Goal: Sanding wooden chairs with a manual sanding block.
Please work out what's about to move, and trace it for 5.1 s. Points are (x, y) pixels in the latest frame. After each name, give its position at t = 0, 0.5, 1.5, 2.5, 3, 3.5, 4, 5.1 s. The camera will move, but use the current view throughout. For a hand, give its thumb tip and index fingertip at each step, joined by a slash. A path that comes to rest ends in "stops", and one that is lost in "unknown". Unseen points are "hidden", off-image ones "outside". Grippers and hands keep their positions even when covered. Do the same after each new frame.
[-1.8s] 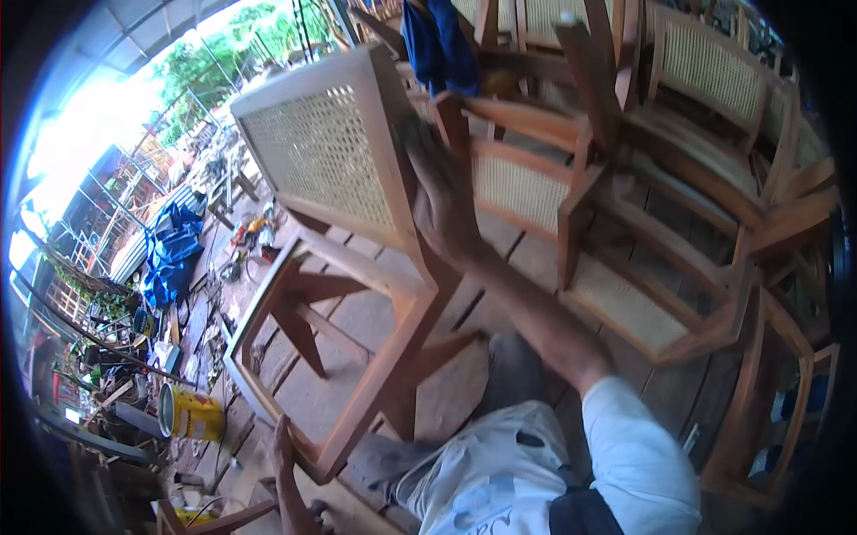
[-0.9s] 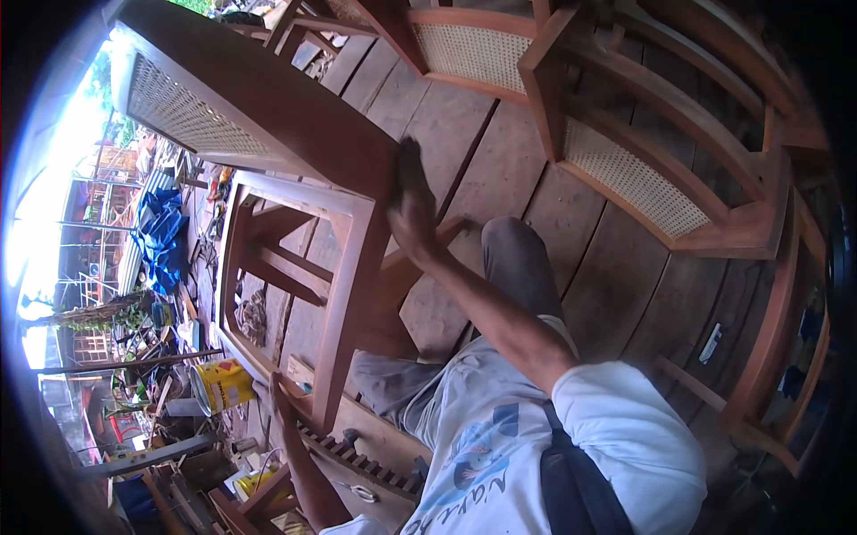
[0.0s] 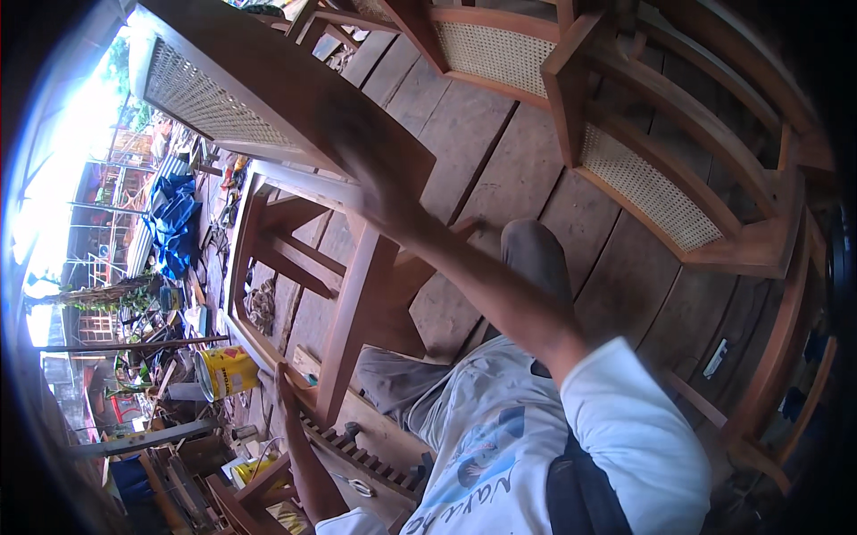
wooden chair with cane backrest: (345, 201) (345, 193) (339, 194) (367, 241) (328, 261) (250, 257) (237, 243) (237, 246)
dark sanding block: (341, 127) (283, 29) (348, 139) (409, 307) (440, 234) (372, 201) (398, 180) (250, 227)
left hand: (277, 362)/(266, 363) (282, 366)/(272, 368) (281, 365)/(266, 363) (365, 369)/(331, 339) (314, 351)/(289, 316) (231, 307)/(209, 281) (203, 276)/(200, 270) (203, 270)/(197, 263)
right hand: (339, 162)/(324, 124) (271, 34)/(259, 21) (353, 174)/(335, 137) (428, 329)/(406, 306) (447, 258)/(434, 229) (364, 232)/(346, 211) (392, 206)/(379, 184) (291, 238)/(264, 230)

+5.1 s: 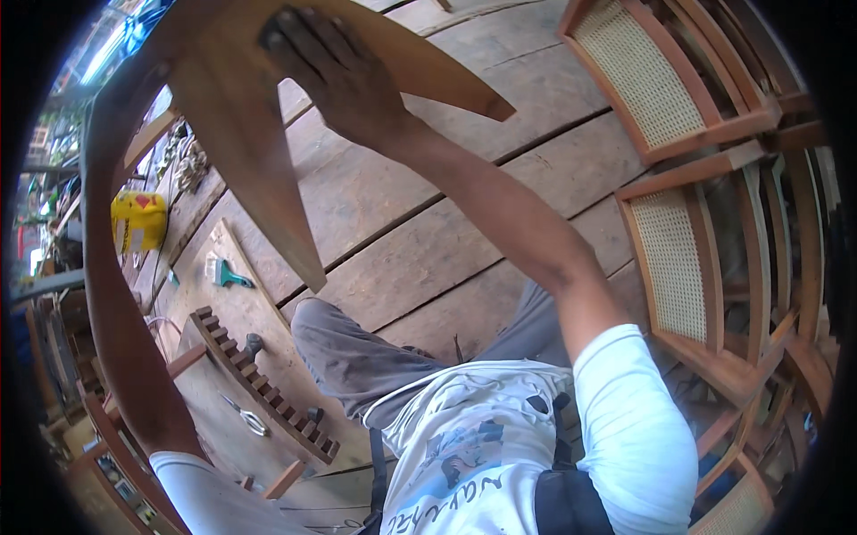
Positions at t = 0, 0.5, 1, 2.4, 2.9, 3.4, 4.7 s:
wooden chair with cane backrest: (234, 53) (264, 77) (229, 114) (245, 114) (249, 68) (239, 51) (245, 48)
dark sanding block: (281, 32) (319, 203) (307, 264) (298, 130) (318, 101) (409, 117) (431, 76)
left hand: (163, 70)/(160, 58) (186, 50)/(173, 37) (133, 112)/(148, 90) (174, 51)/(173, 44) (169, 71)/(163, 64) (161, 86)/(151, 75) (165, 77)/(154, 70)
right hand: (327, 80)/(300, 47) (357, 219)/(314, 221) (329, 269)/(305, 273) (289, 182)/(296, 149) (340, 99)/(326, 85) (405, 104)/(409, 101) (411, 105)/(404, 68)

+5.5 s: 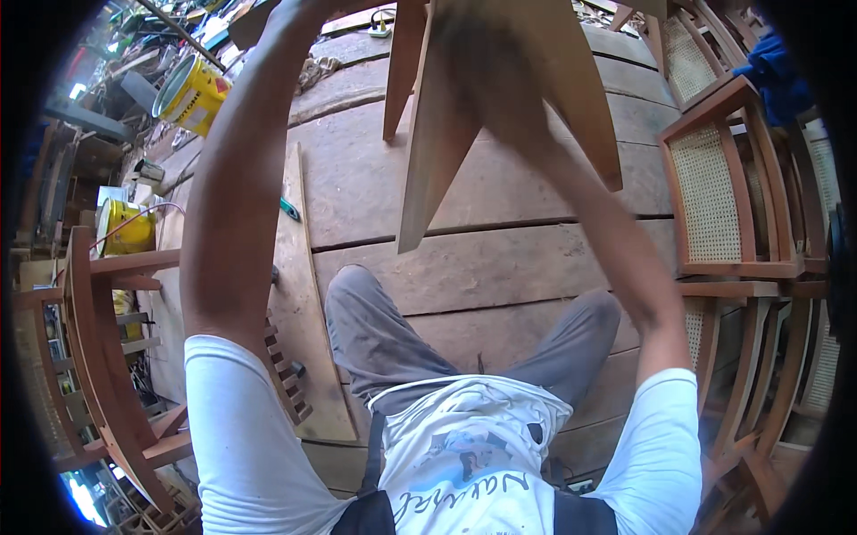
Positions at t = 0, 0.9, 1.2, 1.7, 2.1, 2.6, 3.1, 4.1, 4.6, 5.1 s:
wooden chair with cane backrest: (536, 33) (480, 26) (483, 35) (488, 25) (505, 13) (521, 18) (605, 115) (604, 73) (605, 76) (602, 116)
dark sanding block: (458, 33) (433, 114) (458, 163) (442, 121) (619, 174) (626, 217) (686, 165) (665, 236) (618, 244) (671, 205)
left hand: outside outside outside outside outside outside (510, 152)/(450, 123) (500, 248)/(467, 219) (498, 253)/(463, 224) (494, 252)/(457, 222)
right hand: (462, 90)/(453, 61) (439, 131)/(427, 115) (486, 186)/(448, 163) (444, 149)/(433, 111) (588, 159)/(611, 143) (614, 195)/(618, 186) (681, 158)/(677, 143) (660, 230)/(659, 215) (641, 245)/(632, 218) (681, 204)/(681, 186)

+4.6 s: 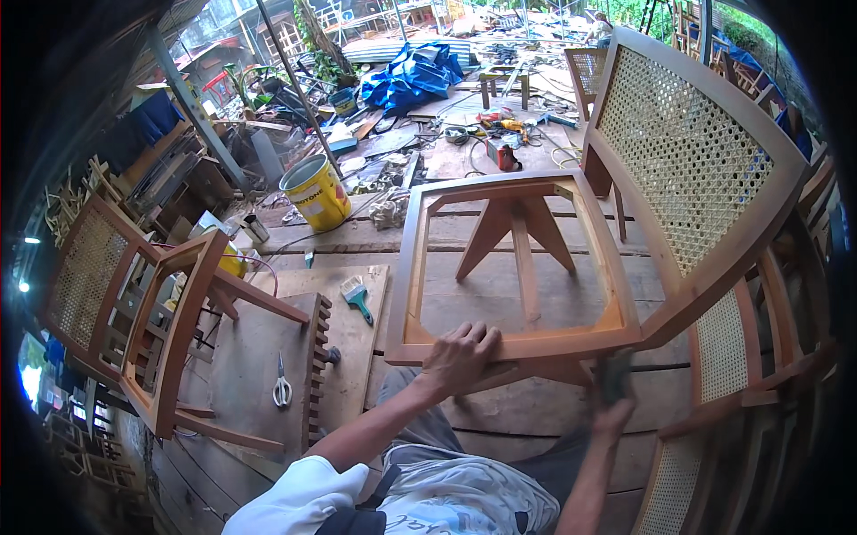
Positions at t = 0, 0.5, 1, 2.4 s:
wooden chair with cane backrest: (596, 241) (597, 271) (609, 278) (593, 321)
dark sanding block: (613, 374) (664, 340) (721, 302) (704, 290)
right hand: (632, 374)/(628, 353) (672, 336)/(675, 322) (722, 293)/(724, 281) (711, 322)/(705, 296)

